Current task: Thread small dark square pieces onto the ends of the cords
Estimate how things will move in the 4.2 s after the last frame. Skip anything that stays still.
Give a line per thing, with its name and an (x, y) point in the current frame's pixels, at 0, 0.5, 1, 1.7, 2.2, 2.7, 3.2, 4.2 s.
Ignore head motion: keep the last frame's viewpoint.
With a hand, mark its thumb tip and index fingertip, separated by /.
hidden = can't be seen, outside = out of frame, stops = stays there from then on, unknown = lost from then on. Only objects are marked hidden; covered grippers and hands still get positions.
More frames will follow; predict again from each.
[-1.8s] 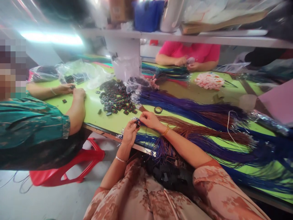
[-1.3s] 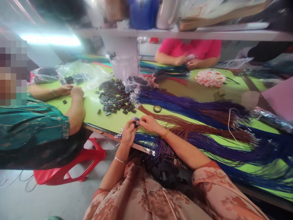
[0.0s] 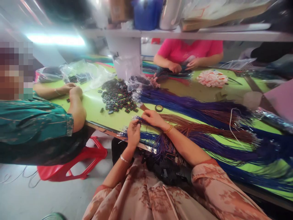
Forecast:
small dark square piece: (111, 112) (111, 112) (111, 112) (110, 116) (130, 125) (131, 126) (132, 127) (131, 134)
left hand: (141, 124)/(139, 121) (171, 159)/(180, 153) (109, 116)/(110, 111) (113, 118)/(112, 114) (129, 126)/(129, 120) (130, 127)/(131, 121) (132, 127)/(132, 123) (132, 136)/(133, 131)
right hand: (143, 116)/(144, 120) (138, 132)/(139, 131) (138, 130)/(138, 132) (138, 126)/(138, 127) (135, 126)/(136, 127) (136, 128)/(136, 130) (136, 129)/(135, 130) (144, 130)/(144, 130)

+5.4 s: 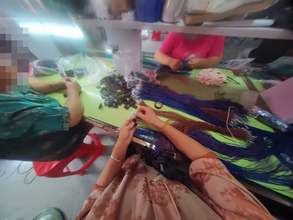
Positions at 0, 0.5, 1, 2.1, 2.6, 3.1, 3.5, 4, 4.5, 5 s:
thin brown cord: hidden hidden hidden (149, 108) (142, 106) (143, 117) (143, 119) (143, 119) (145, 118) hidden
left hand: (135, 122)/(135, 118) (135, 122)/(135, 117) (138, 123)/(136, 118) (138, 120)/(137, 117) (138, 120)/(137, 117) (138, 120)/(137, 116) (138, 120)/(136, 116) (140, 121)/(138, 117) (141, 122)/(139, 117) (174, 156)/(179, 148)
right hand: (138, 114)/(138, 115) (139, 122)/(141, 123) (139, 123)/(139, 124) (149, 108)/(149, 110) (140, 103)/(139, 104) (141, 118)/(142, 119) (141, 120)/(143, 121) (141, 120)/(143, 121) (143, 119)/(144, 122) (142, 125)/(142, 127)

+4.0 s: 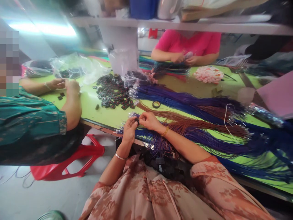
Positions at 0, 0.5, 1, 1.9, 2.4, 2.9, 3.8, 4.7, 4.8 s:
small dark square piece: hidden hidden hidden (120, 110) (134, 122) (135, 124) (136, 127) (136, 132) (135, 132)
left hand: (138, 122)/(136, 117) (139, 122)/(137, 118) (173, 156)/(177, 149) (122, 113)/(122, 107) (135, 122)/(134, 117) (136, 125)/(136, 119) (137, 128)/(135, 124) (135, 132)/(134, 128) (135, 132)/(134, 128)
right hand: (139, 121)/(141, 122) (141, 119)/(143, 122) (140, 126)/(141, 127) (140, 125)/(140, 127) (140, 125)/(141, 127) (141, 125)/(143, 127) (141, 127)/(141, 129) (138, 123)/(139, 123) (138, 123)/(139, 123)

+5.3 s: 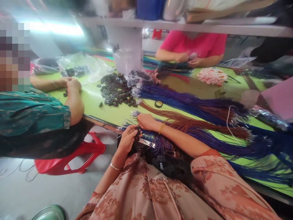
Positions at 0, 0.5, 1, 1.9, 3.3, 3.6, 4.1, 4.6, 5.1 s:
thin brown cord: hidden hidden hidden hidden (152, 103) (140, 100) (140, 114) (145, 123) (144, 125)
left hand: (138, 130)/(137, 127) (138, 128)/(136, 125) (138, 126)/(137, 122) (140, 125)/(138, 123) stops
right hand: (140, 122)/(140, 120) (138, 116)/(138, 116) (143, 127)/(145, 128) (142, 128)/(143, 129) (151, 102)/(152, 102) (139, 101)/(139, 102) (140, 114)/(140, 116) (145, 124)/(145, 125) (144, 126)/(144, 127)

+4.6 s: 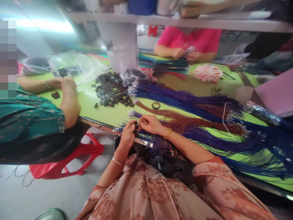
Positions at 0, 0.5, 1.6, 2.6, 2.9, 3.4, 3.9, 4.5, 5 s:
small dark square piece: hidden hidden hidden (122, 108) (116, 106) (125, 116) (128, 117) (129, 118) (131, 120)
left hand: (136, 124)/(136, 121) (137, 125)/(136, 122) (179, 177)/(182, 168) (123, 111)/(124, 106) (120, 109)/(119, 103) (126, 117)/(126, 111) (128, 117)/(128, 112) (130, 119)/(129, 115) (131, 121)/(130, 118)
right hand: (141, 124)/(142, 125) (141, 126)/(140, 127) (132, 126)/(131, 123) (135, 122)/(134, 123) (134, 119)/(133, 119) (131, 115)/(133, 117) (133, 118)/(134, 120) (133, 120)/(134, 123) (134, 121)/(135, 123)

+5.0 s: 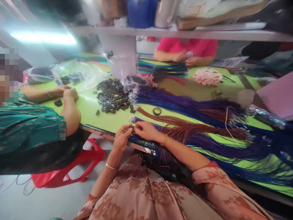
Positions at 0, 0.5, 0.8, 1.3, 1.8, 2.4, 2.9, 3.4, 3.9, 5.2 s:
right hand: (136, 128)/(136, 131) (144, 119)/(144, 121) (141, 118)/(141, 120) (138, 124)/(138, 125) (139, 127)/(139, 128) (139, 128)/(139, 129) (141, 125)/(141, 126) (140, 127)/(140, 128) (140, 128)/(140, 129) (136, 112)/(136, 113)

